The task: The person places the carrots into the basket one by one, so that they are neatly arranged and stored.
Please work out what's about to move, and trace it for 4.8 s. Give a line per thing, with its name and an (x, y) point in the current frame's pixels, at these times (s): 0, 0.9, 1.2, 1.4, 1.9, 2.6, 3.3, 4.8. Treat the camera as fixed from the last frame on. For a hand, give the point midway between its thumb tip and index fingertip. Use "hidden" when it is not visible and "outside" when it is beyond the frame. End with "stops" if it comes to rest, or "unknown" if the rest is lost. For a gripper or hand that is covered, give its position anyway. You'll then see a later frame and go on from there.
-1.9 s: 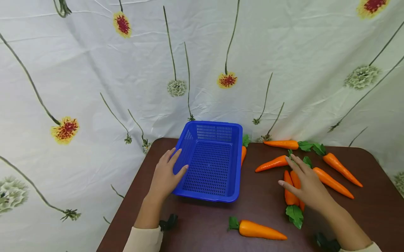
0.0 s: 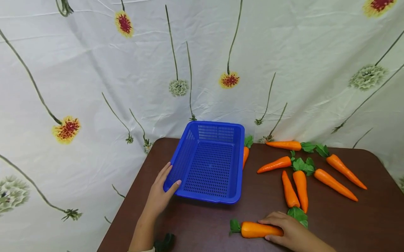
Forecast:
orange toy carrot with green leaves: (259, 230) (260, 222) (262, 214) (262, 211) (262, 202) (249, 184) (231, 175) (206, 186)
right hand: (253, 230) (254, 221) (256, 214) (258, 210) (259, 201) (245, 185) (227, 175) (206, 172)

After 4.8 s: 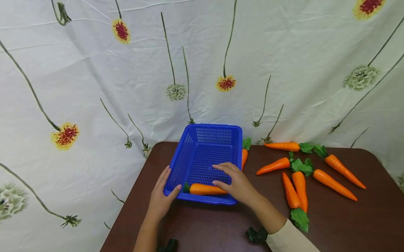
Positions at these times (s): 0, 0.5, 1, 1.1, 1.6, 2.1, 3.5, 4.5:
right hand: (204, 174) (213, 171) (233, 167) (236, 167) (253, 170) (270, 174) (294, 184) (298, 182)

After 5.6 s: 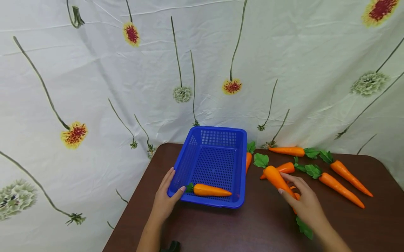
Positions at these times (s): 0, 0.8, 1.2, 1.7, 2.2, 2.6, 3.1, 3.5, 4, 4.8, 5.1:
orange toy carrot with green leaves: (278, 181) (246, 181) (231, 181) (215, 181) (208, 182) (208, 187) (217, 179) stops
right hand: (269, 181) (241, 181) (225, 182) (210, 182) (203, 182) (202, 181) (206, 180) (215, 177) (235, 174) (262, 178) (272, 181)

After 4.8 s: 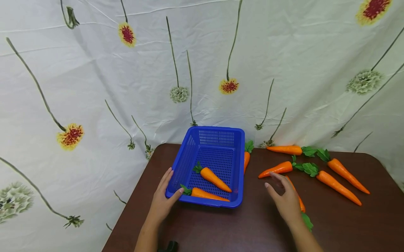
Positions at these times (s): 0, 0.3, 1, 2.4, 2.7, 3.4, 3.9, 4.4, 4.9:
orange toy carrot with green leaves: (299, 199) (299, 199) (294, 195) (292, 193) (288, 189) (271, 178) (253, 180) (234, 181) (215, 182)
right hand: (260, 177) (270, 179) (282, 189) (284, 189) (279, 184) (263, 177) (245, 180) (226, 182) (207, 183)

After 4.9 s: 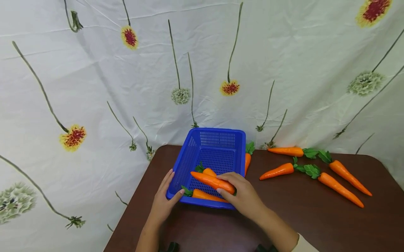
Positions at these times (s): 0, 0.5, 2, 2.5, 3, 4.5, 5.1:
orange toy carrot with green leaves: (216, 183) (205, 181) (208, 188) stops
right hand: (208, 184) (198, 182) (217, 166) (235, 157) (239, 158) (242, 167) (246, 165)

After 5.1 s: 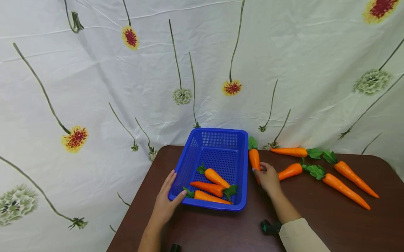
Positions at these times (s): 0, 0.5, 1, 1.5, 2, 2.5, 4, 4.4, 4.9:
orange toy carrot with green leaves: (255, 162) (257, 157) (246, 158) (225, 166) (210, 176) (209, 181) (210, 196) stops
right hand: (249, 165) (252, 161) (241, 162) (221, 171) (208, 180) (206, 181) (253, 166) (277, 168) (301, 175)

